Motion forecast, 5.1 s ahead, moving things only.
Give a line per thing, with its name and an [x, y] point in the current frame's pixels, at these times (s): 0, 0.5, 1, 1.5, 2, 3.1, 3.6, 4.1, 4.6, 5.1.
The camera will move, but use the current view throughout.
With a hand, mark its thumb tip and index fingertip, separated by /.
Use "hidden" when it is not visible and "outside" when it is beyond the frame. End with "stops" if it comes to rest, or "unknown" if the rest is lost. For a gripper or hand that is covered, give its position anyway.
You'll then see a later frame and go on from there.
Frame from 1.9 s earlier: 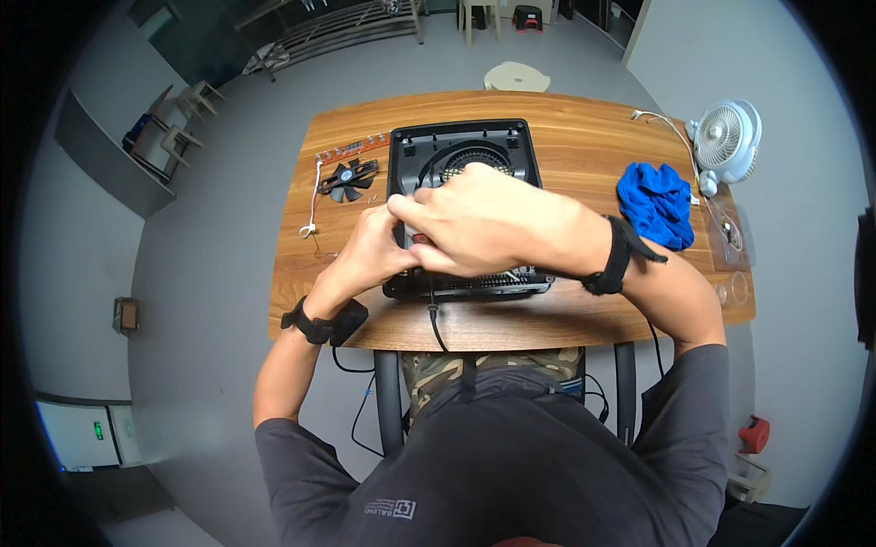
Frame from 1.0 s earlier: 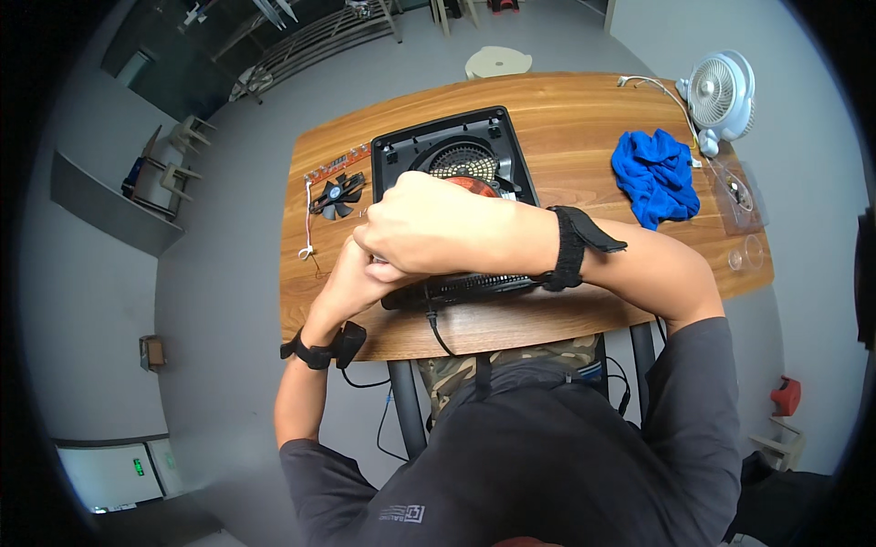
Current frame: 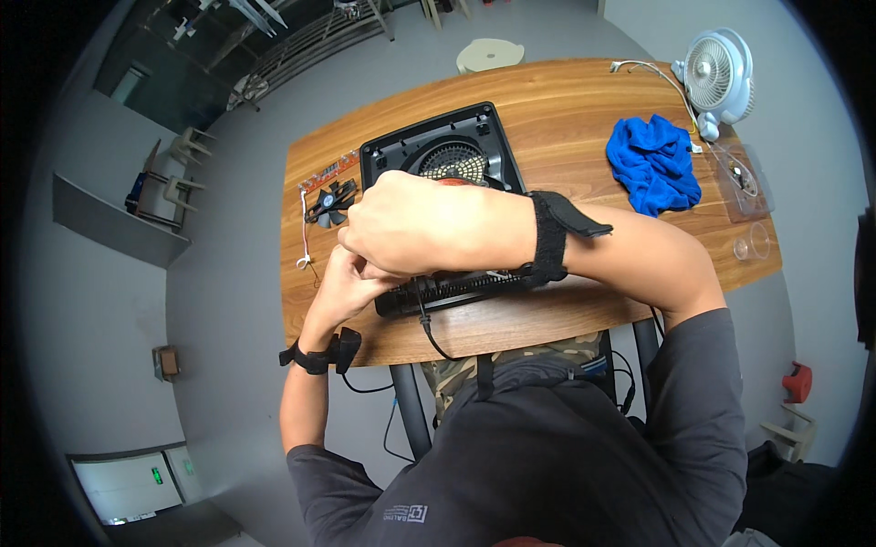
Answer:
red and white handled screwdriver: hidden hidden hidden hidden hidden hidden [369, 264] [370, 259] [370, 255] [358, 235]
left hand: [406, 275]/[398, 250] [399, 271]/[391, 251] [396, 271]/[394, 254] [400, 270]/[392, 251] [402, 270]/[394, 248] [402, 272]/[395, 248] [408, 273]/[399, 244] [409, 274]/[402, 246] [388, 268]/[384, 240] [331, 284]/[330, 278]
right hand: [383, 258]/[383, 247] [377, 258]/[386, 239] [381, 255]/[391, 235] [376, 268]/[386, 249] [380, 258]/[383, 245] [387, 253]/[386, 241] [382, 253]/[397, 234] [382, 259]/[395, 240] [388, 262]/[387, 235] [352, 239]/[357, 201]

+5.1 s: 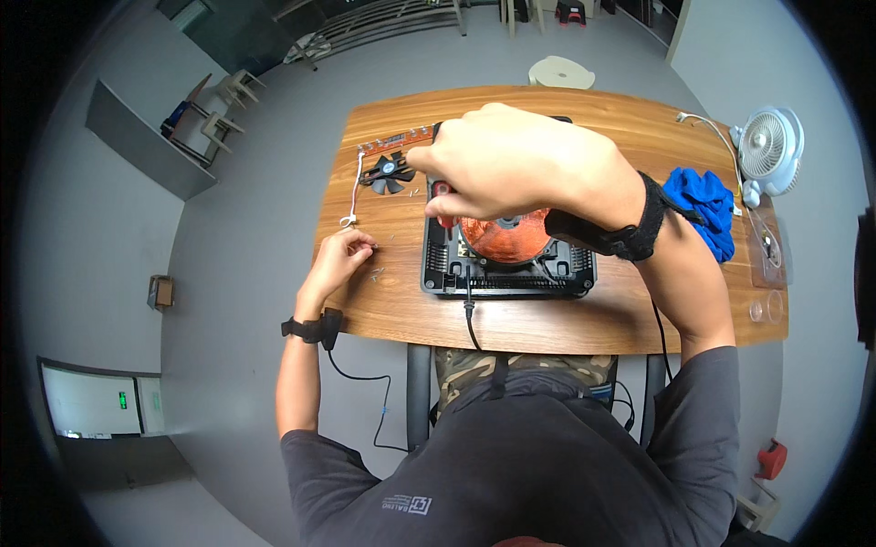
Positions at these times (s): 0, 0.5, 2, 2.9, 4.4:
red and white handled screwdriver: [443, 202] [460, 192] [578, 129] [580, 135] [578, 157]
left hand: [370, 251]/[371, 244] [389, 238]/[385, 232] [497, 180]/[497, 172] [506, 189]/[513, 161] [506, 234]/[523, 192]
right hand: [437, 204]/[450, 170] [450, 196]/[467, 166] [589, 125]/[594, 115] [591, 132]/[596, 116] [584, 154]/[600, 137]

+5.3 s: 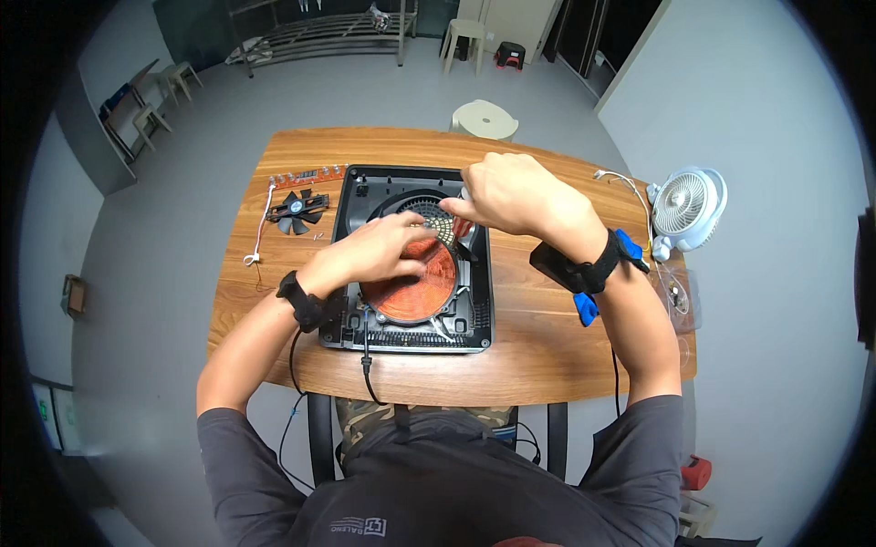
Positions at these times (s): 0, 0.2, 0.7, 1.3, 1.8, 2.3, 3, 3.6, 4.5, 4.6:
red and white handled screwdriver: [464, 219] [460, 220] [462, 203] [461, 208] [466, 209] [462, 206] [466, 201] [457, 201] stops
left hand: [420, 276]/[431, 236] [448, 247]/[452, 216] [469, 225]/[456, 211] [476, 230]/[472, 217] [475, 232]/[471, 213] [469, 232]/[466, 209] stops
right hand: [449, 207]/[488, 198] [448, 197]/[490, 201] [459, 197]/[479, 180] [463, 192]/[487, 185] [461, 196]/[486, 189] [461, 206]/[481, 184] [461, 208]/[482, 192] [461, 211]/[473, 187] stops

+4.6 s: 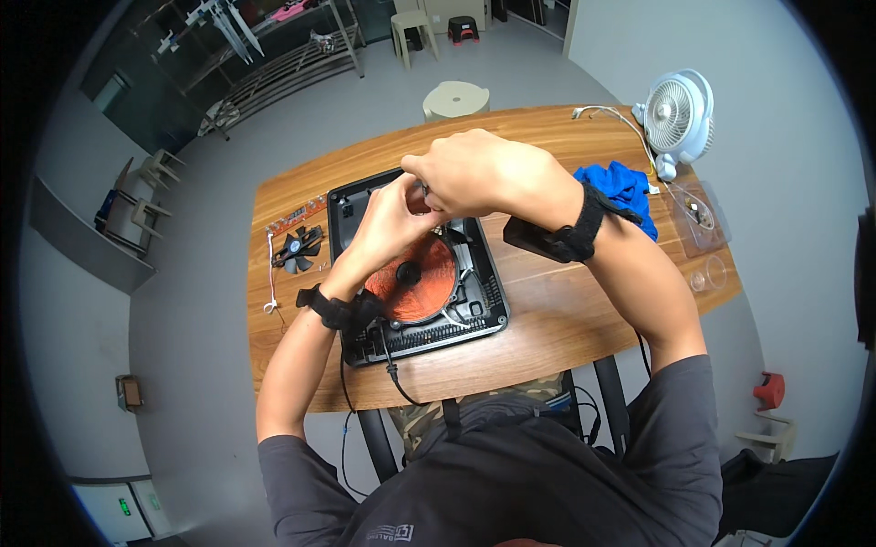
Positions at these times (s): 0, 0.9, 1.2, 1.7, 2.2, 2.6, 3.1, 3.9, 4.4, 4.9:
red and white handled screwdriver: [423, 194] [255, 274] [217, 338] [171, 467] [220, 473] [232, 464] [226, 426] [417, 307] [464, 287] [467, 282]
left hand: [446, 211]/[435, 192] [418, 239]/[417, 215] [422, 251]/[423, 226] [370, 275]/[360, 239] [387, 292]/[388, 253] [380, 301]/[381, 264] [341, 305]/[339, 289] [299, 315]/[297, 308] [289, 300]/[284, 294] [297, 256]/[292, 239]
right hand: [422, 201]/[432, 179] [416, 214]/[443, 188] [418, 189]/[445, 168] [394, 279]/[402, 253] [405, 303]/[421, 278] [399, 308]/[412, 288] [404, 315]/[419, 297] [519, 256]/[536, 250] [521, 266]/[537, 255] [515, 266]/[530, 256]

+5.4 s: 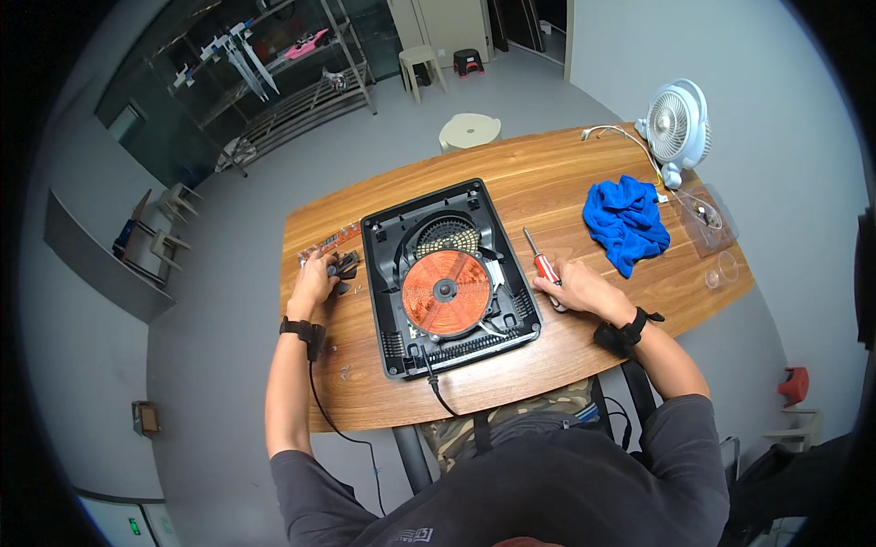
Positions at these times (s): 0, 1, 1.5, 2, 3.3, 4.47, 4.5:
red and white handled screwdriver: [546, 269] [569, 323] stops
black cooling fan with bracket: [339, 269] [425, 247] [493, 216] [464, 201] [447, 192] [464, 216] [464, 217]
blue cloth: [626, 223] [612, 225] [573, 243] [564, 250] [546, 255] [549, 268] [548, 268]
left hand: [335, 280]/[333, 260] [426, 254]/[416, 227] [491, 231]/[475, 201] [469, 214]/[445, 189] [458, 206]/[431, 182] [470, 231]/[448, 203] [468, 231]/[446, 203]
right hand: [537, 281]/[558, 281] [612, 166]/[610, 166] [528, 166]/[512, 165] [518, 180]/[478, 180] [513, 182]/[472, 188] [491, 190]/[452, 203] [490, 191]/[451, 204]

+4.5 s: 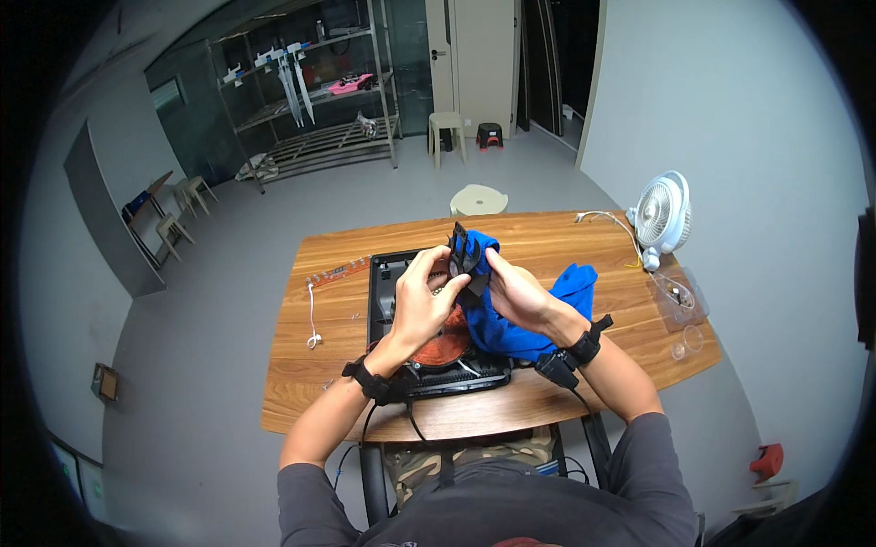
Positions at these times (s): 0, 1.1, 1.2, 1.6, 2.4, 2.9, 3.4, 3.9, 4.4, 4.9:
black cooling fan with bracket: [463, 264] [450, 279] [451, 279] [445, 278] [455, 292] [442, 273] [422, 270] [451, 282] [445, 294] [438, 273]
blue cloth: [523, 312] [516, 312] [517, 312] [516, 311] [517, 313] [508, 311] [514, 286] [555, 290] [550, 317] [550, 317]
left hand: [464, 276]/[450, 251] [437, 277]/[454, 266] [429, 269]/[447, 262] [442, 280]/[434, 246] [450, 291]/[439, 271] [436, 270]/[430, 255] [415, 267]/[406, 256] [445, 276]/[435, 255] [442, 293]/[435, 281] [428, 281]/[430, 263]
right hand: [487, 247]/[454, 253] [468, 270]/[458, 247] [470, 269]/[460, 253] [473, 270]/[469, 251] [483, 251]/[459, 259] [484, 254]/[459, 259] [535, 222]/[514, 225] [572, 230]/[555, 211] [529, 286]/[511, 271] [453, 264]/[452, 269]

